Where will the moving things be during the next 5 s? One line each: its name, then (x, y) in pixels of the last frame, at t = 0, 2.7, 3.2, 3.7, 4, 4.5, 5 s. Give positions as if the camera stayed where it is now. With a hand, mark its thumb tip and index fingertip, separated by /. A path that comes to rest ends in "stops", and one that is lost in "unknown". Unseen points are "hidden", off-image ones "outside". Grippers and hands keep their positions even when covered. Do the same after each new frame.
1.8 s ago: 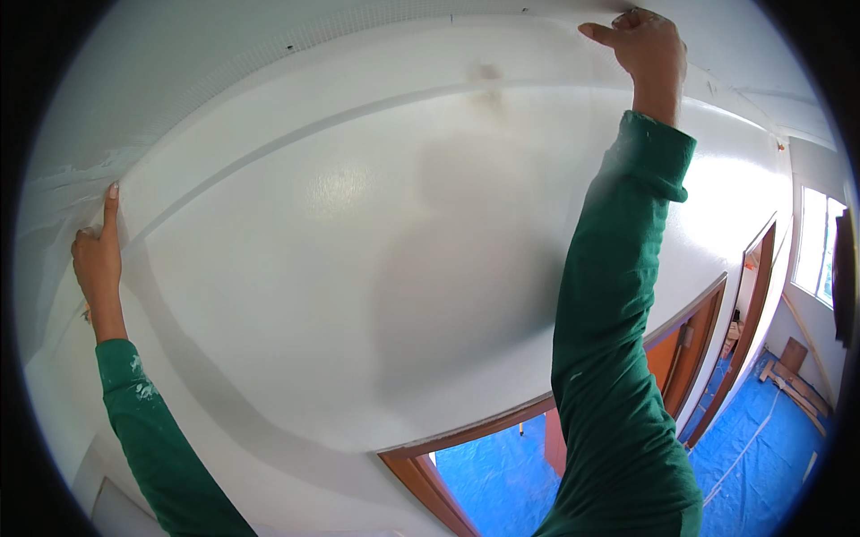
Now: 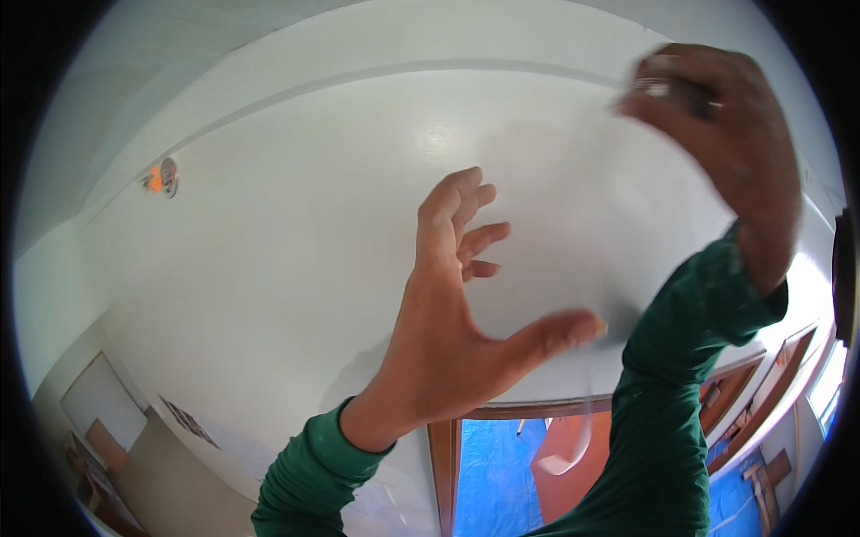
white mesh drywall tape strip: (589, 268) outside outside outside outside outside outside
left hand: (555, 309)/(472, 183) (228, 79)/(194, 96) (266, 53)/(187, 93) (270, 56)/(196, 97) (273, 45)/(233, 60) (358, 28)/(249, 55) (344, 26)/(234, 51)

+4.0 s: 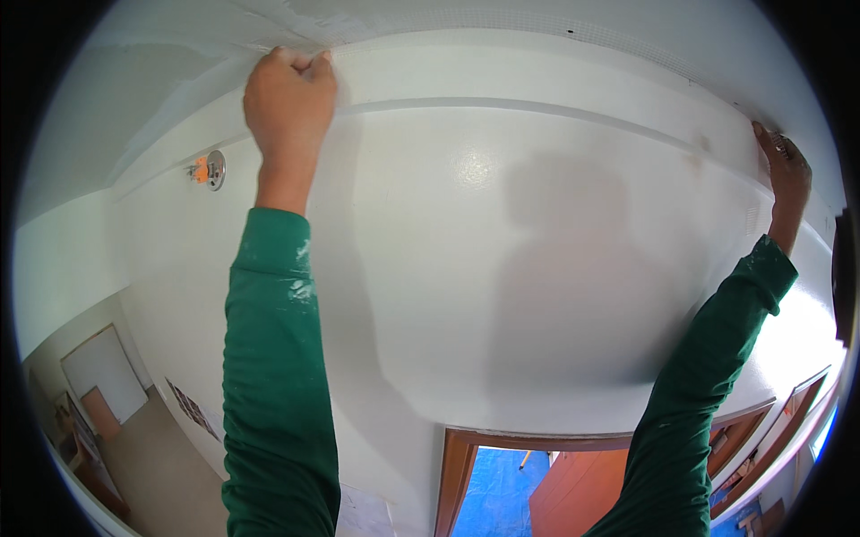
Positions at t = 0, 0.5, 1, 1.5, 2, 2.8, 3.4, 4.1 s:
white mesh drywall tape strip: (570, 30) (568, 33) (563, 33) (555, 31) (550, 34) (559, 34) (561, 33) (570, 36)
left hand: (343, 52)/(297, 61) (428, 50)/(314, 58) (413, 45)/(299, 52) (405, 45)/(298, 58) (407, 50)/(297, 62) (418, 46)/(307, 65) (396, 49)/(301, 62) (543, 84)/(509, 37)
right hand: (758, 126)/(771, 136) (754, 125)/(767, 137) (756, 126)/(766, 147) (747, 133)/(763, 145) (757, 129)/(786, 131) (650, 86)/(656, 76) (721, 108)/(723, 103) (722, 112)/(725, 104)

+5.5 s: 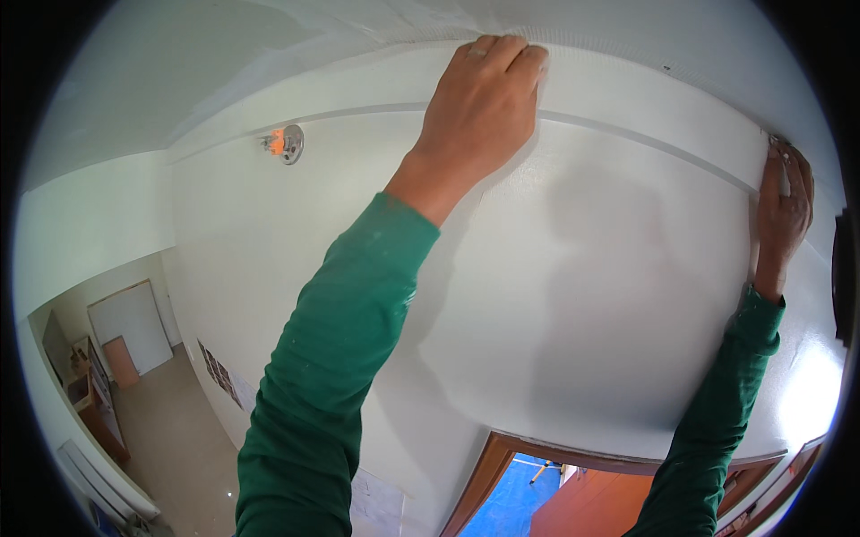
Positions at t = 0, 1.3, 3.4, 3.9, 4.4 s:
left hand: (524, 74)/(532, 54) (328, 63)/(314, 70) (339, 60)/(326, 64) (351, 61)/(336, 68) (376, 54)/(354, 62)
right hand: (776, 157)/(778, 141) (784, 175)/(791, 147) unknown

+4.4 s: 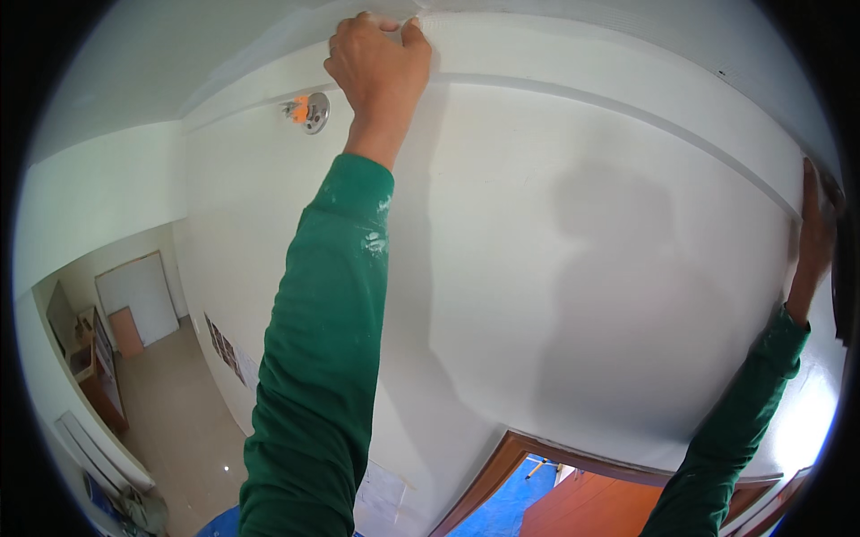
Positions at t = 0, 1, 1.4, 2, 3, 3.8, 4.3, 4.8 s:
left hand: (416, 23)/(391, 31) (409, 38)/(373, 20) (387, 30)/(371, 34) (394, 20)/(360, 27) (366, 33)/(332, 32) (375, 31)/(344, 30) (365, 28)/(341, 31) (359, 30)/(340, 28)
right hand: (821, 193)/(816, 161) (795, 179)/(818, 167) (802, 195)/(805, 167) (804, 184)/(822, 174) (628, 60)/(607, 36) (646, 55)/(616, 30) (644, 68)/(600, 32) (649, 72)/(602, 30)

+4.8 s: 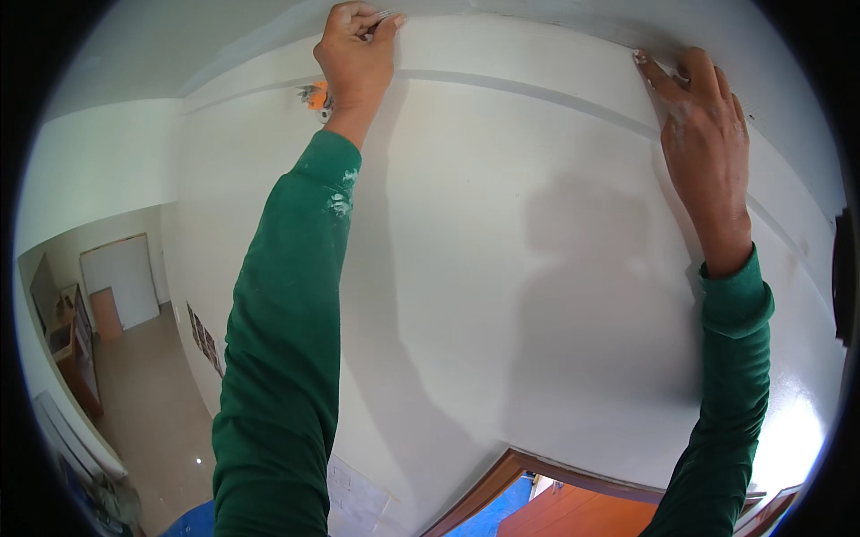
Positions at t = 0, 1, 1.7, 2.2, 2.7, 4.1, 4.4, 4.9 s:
white mesh drywall tape strip: (748, 117) (750, 114) (746, 113) (746, 111) (747, 115) (747, 116) (739, 124) (733, 127)
left hand: (391, 18)/(373, 13) (479, 44)/(444, 14) (440, 17)/(427, 11) (464, 29)/(453, 14) (432, 27)/(407, 10) (462, 40)/(443, 13) (468, 38)/(449, 14) (590, 70)/(591, 38)
right hand: (683, 103)/(645, 57) (685, 104)/(649, 57) (665, 93)/(628, 53) (670, 97)/(629, 50) (668, 98)/(626, 50) (665, 92)/(627, 45) (664, 91)/(625, 44) (661, 89)/(638, 56)

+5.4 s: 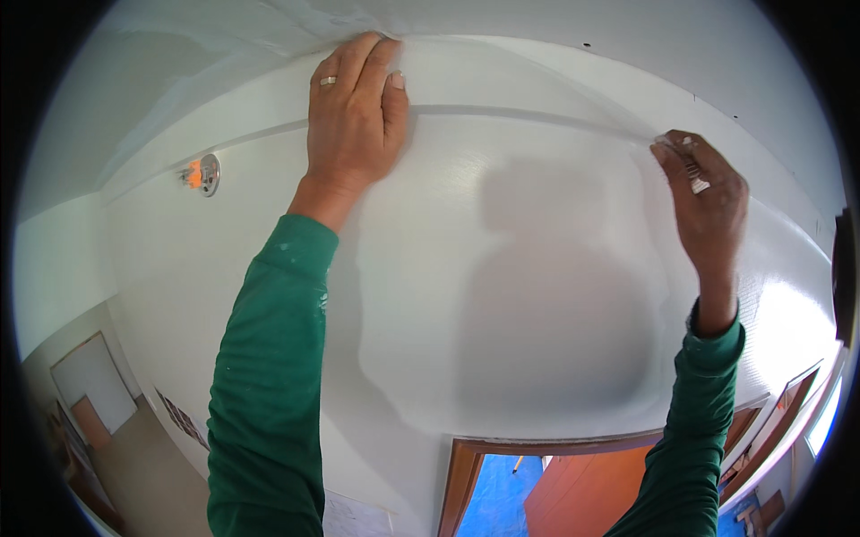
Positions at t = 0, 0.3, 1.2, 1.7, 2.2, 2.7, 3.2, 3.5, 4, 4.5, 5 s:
white mesh drywall tape strip: (605, 105) (598, 71) (584, 49) (581, 46) (582, 43) (585, 46) (591, 48) (586, 46) (586, 48) (575, 42) (580, 43)
left hand: (397, 77)/(396, 45) (396, 77)/(396, 39) (392, 81)/(398, 38) (387, 80)/(395, 43) (373, 82)/(391, 42) (369, 81)/(387, 42) (367, 81)/(379, 44) (366, 82)/(378, 44) stops
right hand: (663, 147)/(669, 142) (692, 117)/(698, 136) (668, 93)/(690, 100) (669, 89)/(696, 93) (705, 103)/(731, 122) (722, 110)/(751, 131) (753, 135)/(777, 154) (754, 149)/(775, 167) (760, 160)/(793, 179) (766, 164)/(793, 177) (773, 166)/(792, 170)

